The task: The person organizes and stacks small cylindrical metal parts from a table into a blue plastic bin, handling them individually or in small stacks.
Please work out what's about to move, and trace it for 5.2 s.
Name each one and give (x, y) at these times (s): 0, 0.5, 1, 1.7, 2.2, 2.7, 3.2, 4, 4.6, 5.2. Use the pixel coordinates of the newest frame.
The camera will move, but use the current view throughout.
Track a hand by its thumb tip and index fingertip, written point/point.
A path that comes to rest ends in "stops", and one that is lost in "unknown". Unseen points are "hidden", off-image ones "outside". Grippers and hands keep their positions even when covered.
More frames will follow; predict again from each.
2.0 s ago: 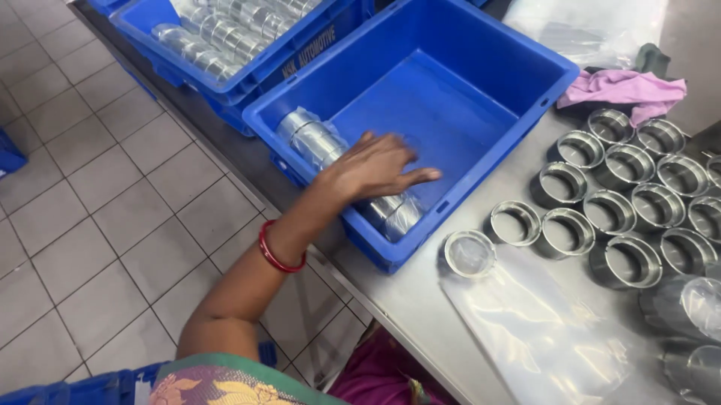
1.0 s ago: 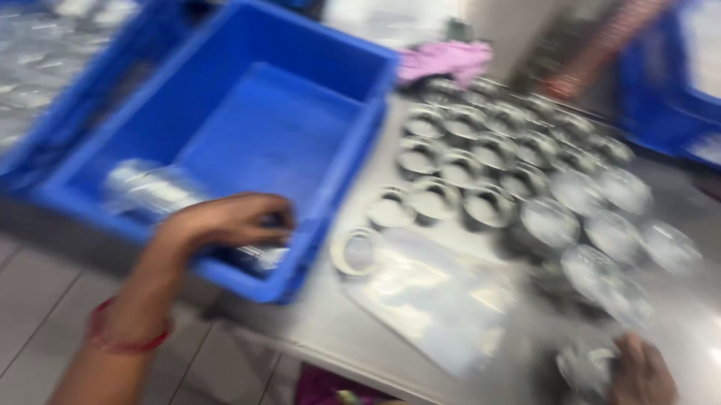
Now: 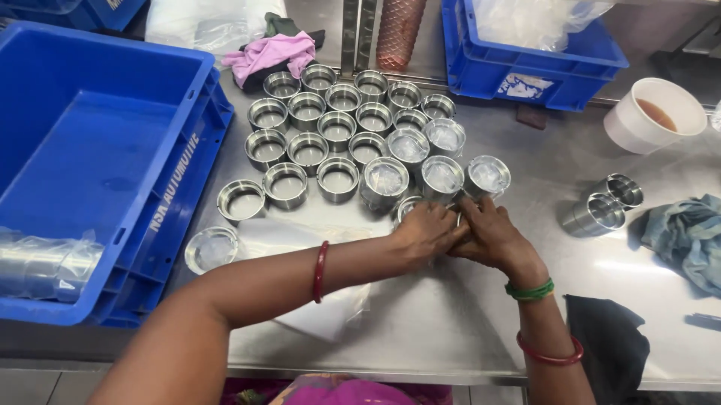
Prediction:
stack of wrapped metal rings: (415, 216) (425, 233) (440, 276) (420, 290) (432, 317) (345, 251) (22, 183) (67, 217) stops
stack of wrapped metal rings: (466, 220) (471, 289) (478, 288) (454, 309) (475, 336) (382, 251) (39, 182) (112, 223) stops
stack of wrapped metal rings: (440, 179) (440, 179) (440, 179) (440, 179) (440, 179) (440, 179) (440, 179) (440, 179) (431, 178) (461, 287)
stack of wrapped metal rings: (486, 179) (486, 179) (486, 179) (486, 179) (486, 179) (486, 179) (486, 179) (486, 179) (471, 264) (493, 303)
left hand: (431, 253)/(460, 220) (415, 261)/(443, 208) (436, 300)/(446, 260) (425, 321)/(427, 270) (421, 356)/(445, 288) (324, 256)/(331, 214) (40, 231)/(39, 148) (98, 207)/(113, 190) (438, 199)/(454, 190) (438, 315)/(473, 257)
right hand: (447, 254)/(453, 202) (462, 312)/(461, 264) (460, 309)/(470, 276) (445, 336)/(449, 281) (449, 362)/(466, 290) (365, 284)/(368, 218) (41, 224)/(14, 139) (400, 166)/(403, 138) (470, 271)/(480, 238) (466, 329)/(490, 264)

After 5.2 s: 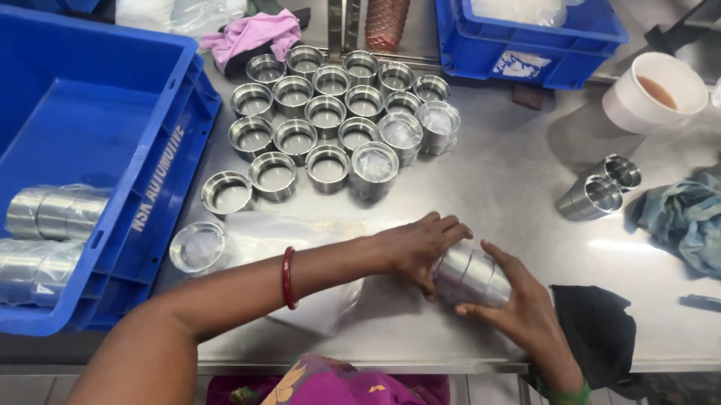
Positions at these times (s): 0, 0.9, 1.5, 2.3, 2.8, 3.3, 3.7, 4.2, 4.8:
stack of wrapped metal rings: (454, 268) outside outside outside stops
stack of wrapped metal rings: (487, 283) outside outside stops
stack of wrapped metal rings: (373, 169) (373, 169) (373, 169) (364, 158) (374, 155) (504, 245) (482, 236) (498, 242) (461, 257)
stack of wrapped metal rings: (400, 134) (400, 134) (400, 134) (400, 134) (410, 118) (406, 125) (410, 144) (419, 185) (435, 250)
left hand: (429, 296)/(467, 236) outside outside (186, 95)/(181, 70) (410, 117)/(422, 82) (419, 152)/(410, 108) (414, 164)/(419, 121) (428, 203)/(428, 173) (414, 273)/(435, 226)
right hand: (459, 309)/(485, 244) outside outside/(5, 147) (362, 189)/(343, 129) (372, 181)/(360, 131) (491, 258)/(511, 221) (480, 247)/(485, 219) (486, 245)/(493, 219) (438, 281)/(452, 222)

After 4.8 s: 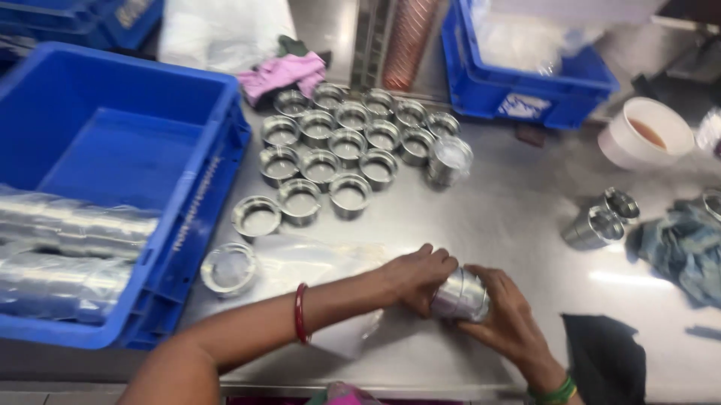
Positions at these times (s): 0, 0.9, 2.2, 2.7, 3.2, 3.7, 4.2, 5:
stack of wrapped metal rings: (472, 299) (150, 183) (156, 213) stops
stack of wrapped metal rings: (447, 292) (129, 180) (114, 202) stops
metal ring: (595, 227) (595, 227) (595, 227) (595, 227) (583, 247) (499, 245) (409, 309) (354, 295)
metal ring: (618, 206) (618, 206) (618, 206) (618, 206) (618, 206) (517, 227) (438, 252) (438, 252)
black cloth: (606, 354) hidden (435, 297) (542, 292) (580, 343) stops
left hand: (428, 315)/(447, 269) (122, 205)/(164, 155) (95, 203)/(83, 237) unknown
right hand: (451, 323)/(464, 266) (146, 201)/(158, 167) (428, 316)/(440, 276) (530, 289)/(539, 264) (589, 246)/(631, 240) (480, 261)/(524, 235) (401, 317)/(436, 278) (371, 320)/(373, 300)

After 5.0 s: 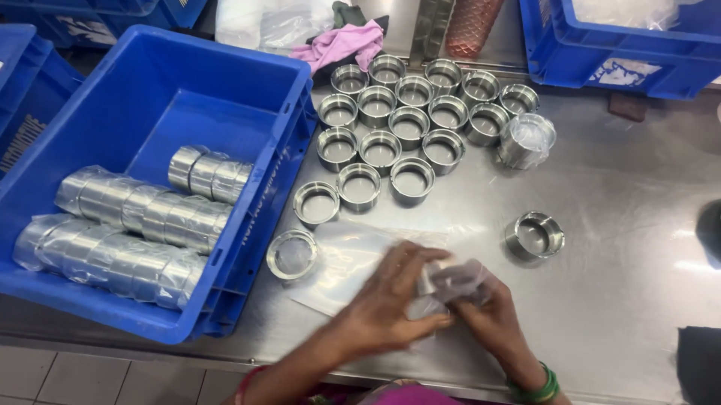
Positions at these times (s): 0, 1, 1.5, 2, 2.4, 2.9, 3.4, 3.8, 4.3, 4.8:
stack of wrapped metal rings: (526, 141) (526, 141) (526, 141) (526, 141) (526, 141) (526, 141) (526, 141) (526, 141) (533, 129) (520, 187)
metal ring: (451, 281) (459, 197) (477, 184) (477, 184) (477, 184) (477, 184) (477, 184) (477, 184) (487, 165) (482, 199)
metal ring: (535, 237) (535, 237) (507, 277) (419, 275) (424, 278) (464, 270) (481, 272) (500, 192) (496, 147) (489, 188)
left hand: (446, 310)/(445, 263) (432, 332)/(427, 296) (421, 310)/(412, 308) (407, 275)/(395, 281) (471, 298)/(465, 282) (465, 282)/(444, 250) (469, 295)/(458, 242) (460, 226)/(457, 183) (516, 200)/(521, 145) (487, 222)/(489, 165)
right hand: (446, 300)/(449, 279) (468, 184)/(474, 194) (482, 298)/(508, 253) (428, 277)/(445, 264) (443, 300)/(453, 269) (463, 294)/(466, 271) (475, 255)/(506, 230) (501, 165)/(512, 162) (530, 159)/(538, 109) (505, 207)/(514, 166)

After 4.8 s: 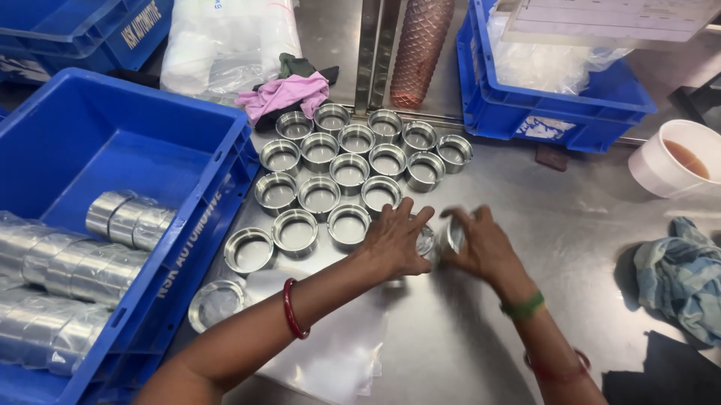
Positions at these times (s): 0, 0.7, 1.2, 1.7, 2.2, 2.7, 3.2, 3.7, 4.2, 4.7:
stack of wrapped metal rings: (454, 235) (506, 368) (376, 279) (27, 155) (63, 184) (52, 202) stops
metal ring: (419, 247) (467, 343) (363, 274) (25, 151) (90, 180) (69, 186) (46, 193) (19, 200) stops
metal ring: (421, 239) (446, 334) (339, 280) outside outside outside stops
metal ring: (381, 196) (381, 196) (381, 196) (381, 196) (381, 196) (381, 196) (381, 196) (381, 196) (418, 235) (460, 281)
metal ring: (349, 172) (349, 172) (349, 172) (349, 172) (349, 172) (349, 172) (349, 172) (349, 172) (386, 206) (416, 238)
metal ring: (356, 139) (356, 139) hidden hidden hidden hidden hidden hidden (397, 175) (431, 203)
metal ring: (331, 118) (331, 118) (331, 118) (331, 118) (331, 118) (331, 118) (331, 118) (340, 111) (368, 148) (401, 179)
metal ring: (384, 125) (384, 125) (384, 125) (384, 125) (384, 125) (384, 125) (384, 125) (392, 117) (414, 145) (437, 166)
left hand: (424, 270)/(426, 214) (440, 372)/(473, 304) (332, 283)/(363, 239) (4, 148)/(26, 107) (93, 189)/(106, 166) (122, 179)/(130, 168) (89, 178)/(99, 180) (261, 281)/(264, 261) (364, 379)/(366, 336) (365, 387)/(358, 359)
right hand: (443, 254)/(449, 215) (477, 388)/(499, 317) (375, 309)/(378, 242) (16, 197)/(60, 131) (62, 201)/(84, 159) (117, 243)/(154, 245) (158, 196)/(156, 176) (341, 135)/(345, 113) (376, 176)/(378, 155) (463, 292)/(491, 271)

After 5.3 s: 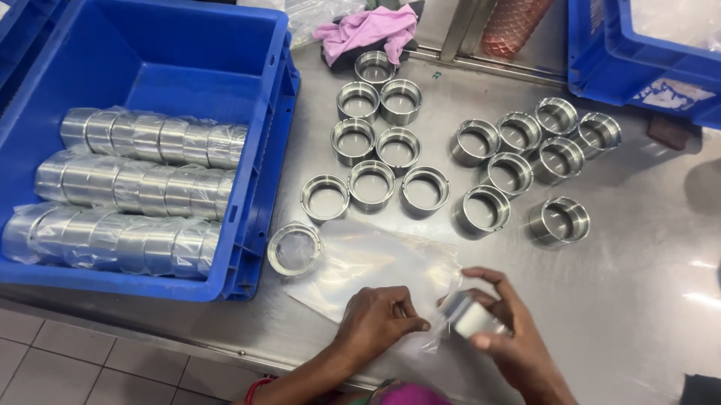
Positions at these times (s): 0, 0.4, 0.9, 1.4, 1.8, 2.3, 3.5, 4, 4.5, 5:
metal ring: (473, 317) (445, 323) (401, 299) (462, 306) (489, 304) (433, 110) (441, 119) stops
metal ring: (483, 210) (483, 210) (483, 210) (483, 210) (483, 210) (483, 210) (413, 290) (439, 287) (460, 283) (474, 80)
left hand: (424, 322)/(411, 321) (417, 299)/(415, 302) (467, 304)/(455, 302) (442, 319)/(438, 284) (483, 345)/(469, 301) (435, 307)/(433, 305) (433, 277)/(419, 277) (429, 315)/(428, 275) (463, 313)/(441, 281) (447, 316)/(443, 302)
right hand: (477, 327)/(471, 268) (439, 342)/(447, 297) (427, 328)/(457, 280) (465, 327)/(465, 326) (466, 301)/(496, 274) (435, 90)/(451, 104) (434, 284)/(451, 263) (462, 307)/(463, 280) (446, 303)/(479, 262) (488, 60)/(500, 70)

